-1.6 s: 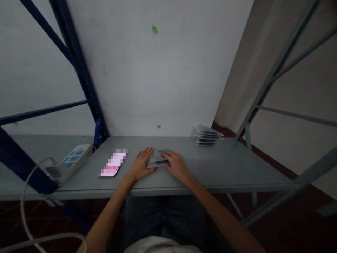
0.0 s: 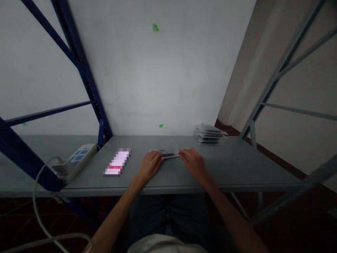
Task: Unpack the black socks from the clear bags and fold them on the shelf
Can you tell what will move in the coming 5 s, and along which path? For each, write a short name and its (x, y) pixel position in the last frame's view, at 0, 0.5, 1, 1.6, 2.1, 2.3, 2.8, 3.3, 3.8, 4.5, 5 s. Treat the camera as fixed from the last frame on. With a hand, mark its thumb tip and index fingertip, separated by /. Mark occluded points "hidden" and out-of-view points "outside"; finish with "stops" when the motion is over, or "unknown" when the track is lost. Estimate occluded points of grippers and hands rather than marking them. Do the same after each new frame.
clear plastic bag: (165, 153) (176, 153) (171, 155) (166, 155) (166, 153) (167, 154) (162, 152) (160, 151) (165, 142) (174, 152) (173, 151)
black socks: (170, 156) (176, 154) (173, 156) (172, 155) (169, 158) (171, 163) (179, 166) (183, 162) (169, 160) (171, 164) (171, 164)
left hand: (164, 159)/(164, 159) (162, 158)/(162, 158) (164, 161)/(166, 160) (167, 164)/(169, 163) (168, 167)/(168, 153) (169, 169)/(168, 155) (162, 165)/(161, 156) (156, 161)/(155, 161) (158, 154)/(158, 154) (171, 162)/(168, 155) (167, 157)/(163, 157)
right hand: (180, 155)/(178, 155) (193, 151)/(191, 151) (183, 157)/(178, 157) (177, 160)/(171, 154) (173, 158)/(168, 157) (176, 161)/(171, 159) (191, 167)/(184, 167) (196, 162)/(187, 161) (175, 165)/(172, 160) (172, 163)/(171, 164) (184, 159)/(183, 159)

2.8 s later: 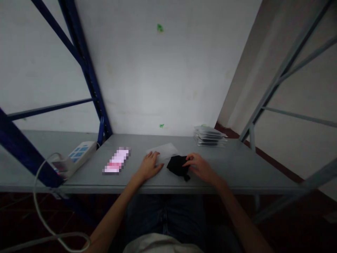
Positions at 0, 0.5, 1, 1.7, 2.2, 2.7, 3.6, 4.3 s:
clear plastic bag: (162, 152) (160, 150) (166, 142) (174, 152) (173, 151) (192, 153) (219, 159) (219, 159)
black socks: (178, 166) (182, 162) (168, 160) (171, 164) (171, 164) (170, 159) (180, 157) (169, 160)
left hand: (162, 164)/(160, 155) (156, 160)/(155, 160) (158, 153)/(158, 153) (171, 162)/(168, 155) (167, 156)/(163, 156) (164, 160)/(162, 155) (174, 169)/(176, 159) (169, 170)/(166, 154)
right hand: (191, 167)/(183, 167) (196, 163)/(186, 162) (174, 165)/(171, 160) (172, 163)/(171, 163) (183, 159)/(183, 160) (211, 161)/(210, 161) (188, 152)/(188, 154) (175, 162)/(175, 160)

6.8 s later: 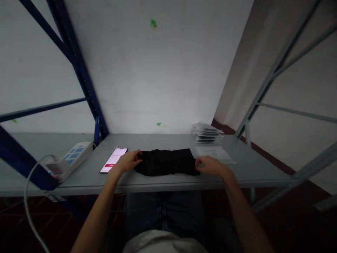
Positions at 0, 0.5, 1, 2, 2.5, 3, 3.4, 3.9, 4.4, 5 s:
clear plastic bag: hidden hidden hidden hidden hidden (201, 126) (202, 127) (180, 133) (168, 153) (172, 155)
black socks: hidden hidden hidden hidden hidden hidden hidden (180, 134) (168, 155) (172, 156)
left hand: (141, 161)/(143, 157) (140, 149)/(139, 150) (139, 151)/(139, 147) (157, 142)/(157, 140) (156, 150)/(156, 145) (162, 150)/(161, 143) (172, 165)/(171, 155) (161, 152)/(155, 138) (156, 156)/(159, 152) (160, 161)/(168, 153)
right hand: (198, 167)/(196, 169) (187, 174)/(184, 169) (183, 179)/(181, 169) (180, 144)/(178, 141) (172, 154)/(176, 147) (205, 133)/(207, 123) (210, 133)/(207, 127) (186, 140)/(180, 128) (183, 159)/(177, 153) (189, 165)/(190, 163)

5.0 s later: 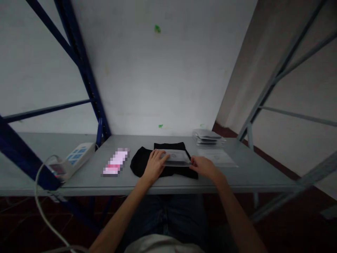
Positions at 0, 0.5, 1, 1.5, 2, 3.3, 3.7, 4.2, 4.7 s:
clear plastic bag: (174, 157) (174, 153) (164, 153) (174, 151) (176, 151) (167, 156) (169, 155) (163, 151) (144, 137)
black socks: (175, 159) (175, 154) (175, 154) (175, 153) (177, 153) (174, 159) (174, 160) (175, 155) (174, 150)
left hand: (162, 163)/(170, 156) (167, 160)/(168, 150) (174, 161)/(176, 157) (161, 152)/(162, 152) (164, 164)/(165, 150) (159, 159)/(165, 154) (164, 161)/(166, 157) (149, 157)/(157, 152) (143, 143)/(140, 143)
right hand: (192, 167)/(192, 165) (188, 155)/(188, 154) (177, 157)/(174, 157) (188, 147)/(185, 150) (190, 145)/(189, 146) (176, 162)/(173, 155) (176, 163)/(172, 157) (180, 159)/(174, 152) (181, 152)/(178, 145)

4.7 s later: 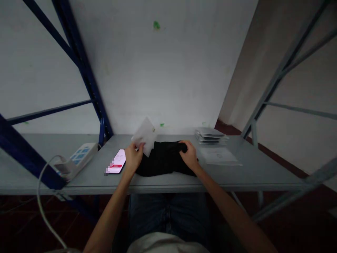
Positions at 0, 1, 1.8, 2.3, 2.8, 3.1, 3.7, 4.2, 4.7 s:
clear plastic bag: (144, 136) (160, 153) (170, 150) (175, 150) (202, 145) (213, 155) (219, 157) stops
left hand: (143, 143)/(141, 142) (159, 155)/(163, 154) (160, 153)/(167, 148) (159, 152)/(166, 149) (161, 159)/(160, 150) (171, 170)/(167, 155) (171, 171)/(167, 156) (167, 166)/(165, 156) unknown
right hand: (182, 151)/(179, 144) (160, 156)/(157, 152) (180, 149)/(178, 150) (190, 150)/(188, 145) (220, 146)/(213, 141) (233, 162)/(224, 157) (186, 168)/(184, 160) (188, 167)/(188, 160) (178, 166)/(177, 148)

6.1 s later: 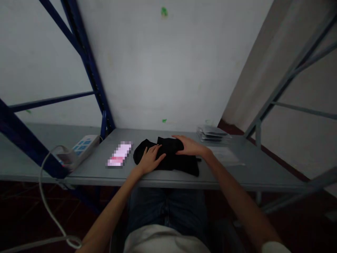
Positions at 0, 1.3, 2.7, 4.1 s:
black socks: (170, 146) (157, 144) (170, 157) (173, 154)
left hand: (165, 155)/(163, 146) (154, 147)/(147, 135) (148, 166)/(148, 162) (157, 156)/(160, 154)
right hand: (176, 153)/(171, 136) (157, 148)/(158, 145) (199, 175)/(194, 174) (194, 151)/(191, 150)

